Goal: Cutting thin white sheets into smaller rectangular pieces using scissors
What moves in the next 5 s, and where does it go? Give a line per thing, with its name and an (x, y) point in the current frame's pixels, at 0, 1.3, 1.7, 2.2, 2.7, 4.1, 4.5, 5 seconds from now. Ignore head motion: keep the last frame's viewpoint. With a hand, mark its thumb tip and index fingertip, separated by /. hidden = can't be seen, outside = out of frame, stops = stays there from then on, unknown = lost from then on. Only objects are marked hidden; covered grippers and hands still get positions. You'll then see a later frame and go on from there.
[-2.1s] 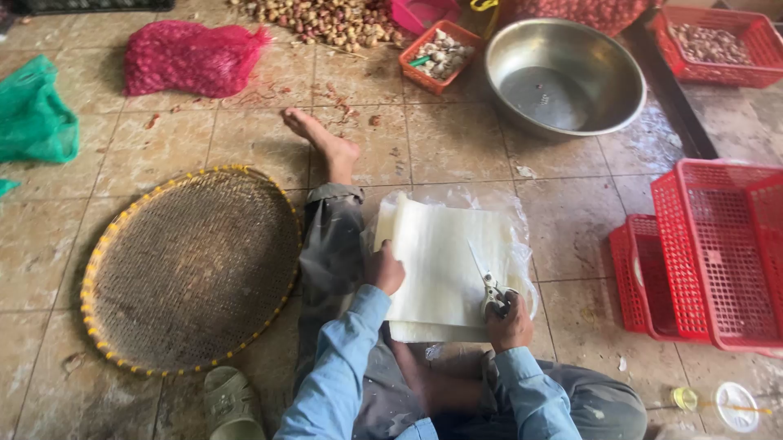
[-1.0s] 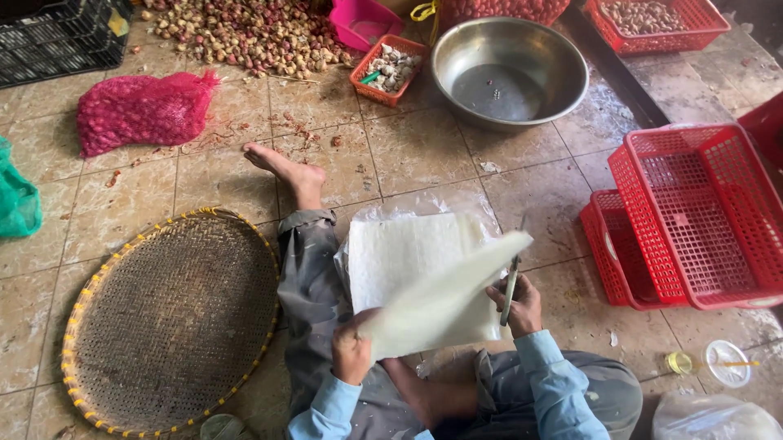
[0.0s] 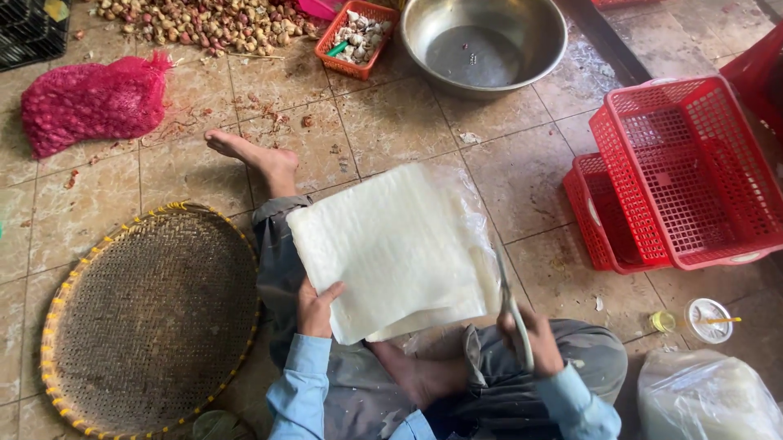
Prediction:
metal scissors: (510, 306) (434, 357) (433, 355) (432, 354) (429, 345) (425, 329) (440, 340) (425, 308)
bunch of thin white sheets: (385, 251) (388, 257) (390, 259) (395, 268) (401, 277) (400, 285) stops
left hand: (339, 288)/(332, 266) (347, 297)/(337, 273) (349, 300)/(341, 278) (353, 307)/(344, 284) (355, 311)/(348, 287) (359, 315)/(355, 289) stops
right hand: (501, 321)/(499, 321) (425, 371)/(433, 382) (426, 376)/(439, 391) (417, 368)/(430, 383) (422, 349)/(422, 364) (421, 338)/(416, 334) (442, 336)/(438, 372) (421, 303)/(411, 325)

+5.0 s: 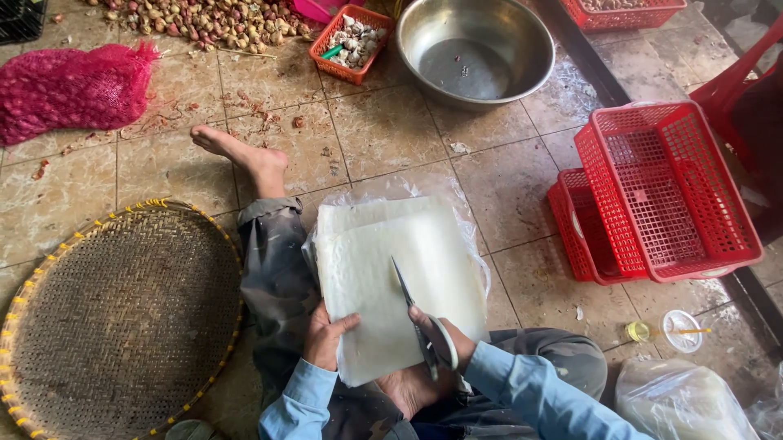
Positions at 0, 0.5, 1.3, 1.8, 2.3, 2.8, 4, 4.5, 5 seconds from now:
metal scissors: (417, 315) (415, 313) (407, 293) (402, 277) (396, 261) (415, 274) (454, 339) (424, 364) (418, 359)
bunch of thin white sheets: (394, 296) (394, 296) (392, 293) (375, 295) (364, 299) (369, 310) (365, 281) (383, 288) (384, 292)
left hand: (354, 321)/(350, 296) (356, 323)/(350, 296) (355, 319)/(349, 295) (355, 319)/(349, 294) (352, 317)/(347, 292) (356, 328)/(352, 295) (325, 318)/(316, 306) (342, 323)/(333, 310) (347, 325)/(336, 312)
right hand: (414, 310)/(401, 332) (408, 318)/(400, 335) (399, 296)/(399, 321) (393, 280)/(402, 308) (388, 260)/(395, 290) (403, 300)/(403, 290) (449, 367)/(452, 360) (426, 394)/(414, 371) (423, 385)/(416, 381)

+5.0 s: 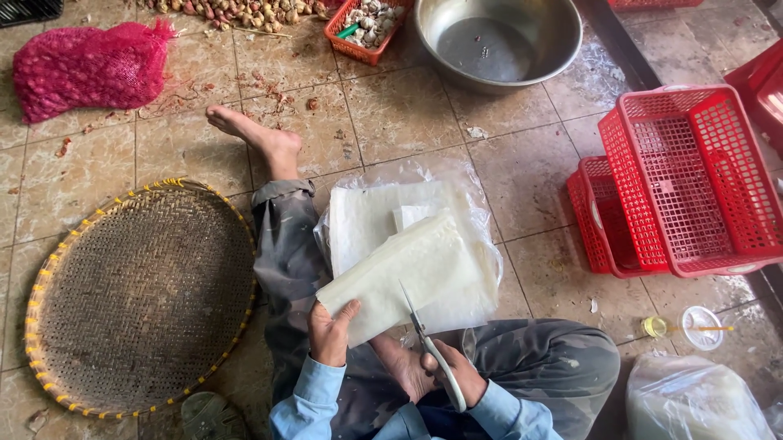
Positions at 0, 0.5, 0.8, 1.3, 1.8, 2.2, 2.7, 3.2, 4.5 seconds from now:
metal scissors: (427, 341) (427, 347) (424, 335) (423, 329) (420, 320) (419, 318) (413, 300) (449, 326) (452, 244)
bunch of thin white sheets: (394, 274) (399, 282) (399, 287) (400, 288) (398, 289) (396, 288) (388, 292) (348, 296) (416, 264)
left hand: (356, 305)/(346, 292) (360, 306)/(352, 289) (362, 310)/(355, 296) (364, 310)/(359, 295) (366, 312)/(362, 294) (363, 309)/(360, 295) (361, 311)/(358, 299) (337, 306)/(334, 294) (416, 278)/(391, 269)
right hand: (431, 367)/(424, 362) (419, 365)/(428, 378) (415, 346)/(420, 361) (416, 340)/(419, 358) (414, 342)/(411, 342) (418, 324)/(419, 349) (411, 299)/(411, 330) (446, 347)/(445, 352) (453, 270)/(464, 262)

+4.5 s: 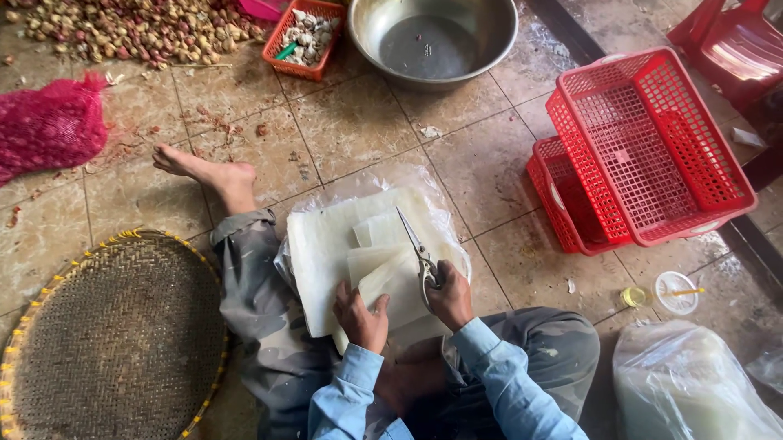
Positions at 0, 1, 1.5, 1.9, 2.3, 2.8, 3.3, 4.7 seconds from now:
metal scissors: (422, 255) (427, 267) (433, 249) (403, 254) (391, 247) (388, 247) (392, 244) (457, 204)
bunch of thin white sheets: (389, 281) (388, 280) (393, 289) (391, 294) (397, 294) (401, 299) (402, 296) (413, 250)
left hand: (391, 296)/(365, 291) (387, 297)/(371, 298) (390, 310)/(375, 303) (381, 305)/(376, 304) (383, 307)/(380, 302) (379, 310)/(381, 301) (380, 310)/(381, 300) (397, 282)/(377, 271)
right hand: (426, 282)/(436, 272) (415, 287)/(426, 279) (431, 266)/(445, 255) (416, 262)/(421, 247) (413, 255)/(415, 239) (411, 257)/(411, 242) (408, 265)/(413, 245) (450, 241)/(456, 221)

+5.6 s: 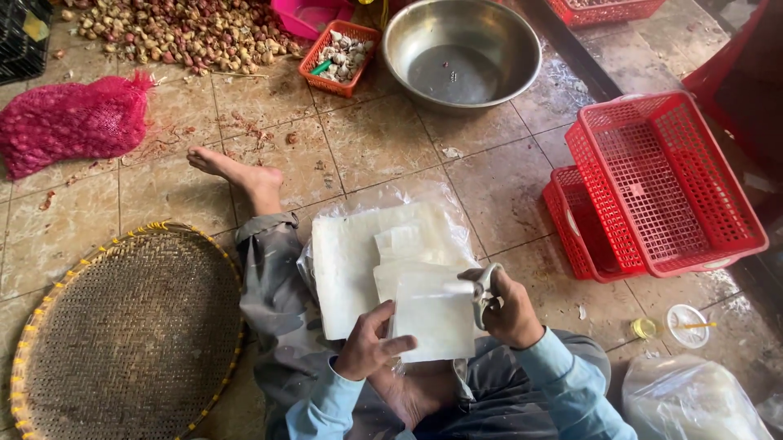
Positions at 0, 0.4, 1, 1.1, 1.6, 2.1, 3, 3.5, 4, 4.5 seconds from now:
metal scissors: (477, 288) (515, 320) (493, 340) (493, 345) (483, 335) (475, 344) (454, 308) (508, 315) (464, 344) (449, 362)
bunch of thin white sheets: (434, 317) (409, 314) (389, 323) (385, 326) (392, 336) (400, 333) (415, 372) (413, 345) (424, 343) (432, 345)
left hand: (417, 348)/(417, 313) (392, 331)/(392, 313) (370, 336)/(366, 318) (368, 335)/(366, 319) (376, 339)/(377, 327) (382, 342)/(382, 332) (395, 388)/(394, 373) (392, 351)/(393, 347) (396, 351)/(395, 345) (409, 355)/(406, 345)
right hand: (481, 306)/(467, 279) (491, 326)/(502, 304) (481, 382)/(509, 330) (482, 386)/(506, 334) (471, 373)/(474, 345) (467, 405)/(485, 342) (464, 342)/(473, 324) (483, 328)/(500, 304) (465, 329)/(472, 309) (466, 331)/(471, 331)

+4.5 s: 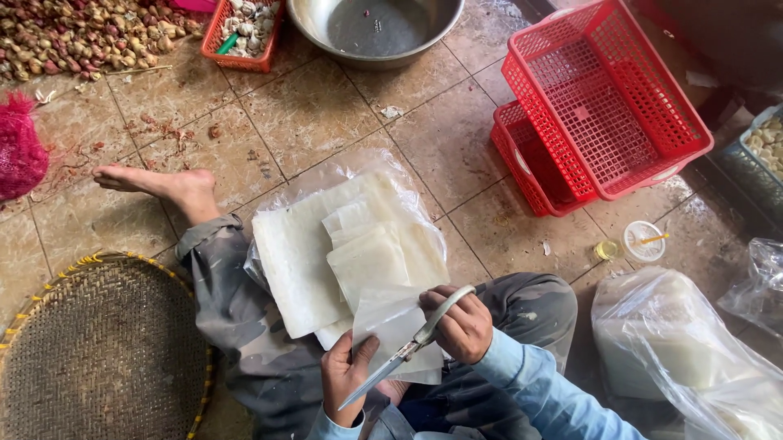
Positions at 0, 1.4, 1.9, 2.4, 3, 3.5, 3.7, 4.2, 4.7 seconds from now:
metal scissors: (410, 347) (399, 291) (410, 266) (413, 260) (491, 294) (452, 281) (450, 284) stops
bunch of thin white sheets: (394, 330) (398, 324) (398, 317) (401, 314) (382, 281) (379, 285) (381, 287) (383, 297) (384, 300)
left hand: (376, 343)/(372, 333) (378, 319)/(373, 312) (379, 316)/(378, 308) (379, 312)/(377, 307) (358, 295)/(363, 288) (353, 301)/(357, 294) (356, 301)/(360, 295) (360, 305)/(364, 300) (361, 307)/(364, 301)
right hand: (423, 311)/(427, 311) (423, 308)/(422, 286) (419, 298)/(432, 282) (421, 296)/(427, 283) (478, 331)/(489, 291) (456, 324)/(476, 277) (455, 327)/(475, 276) (456, 337)/(468, 282) (454, 337)/(470, 280)

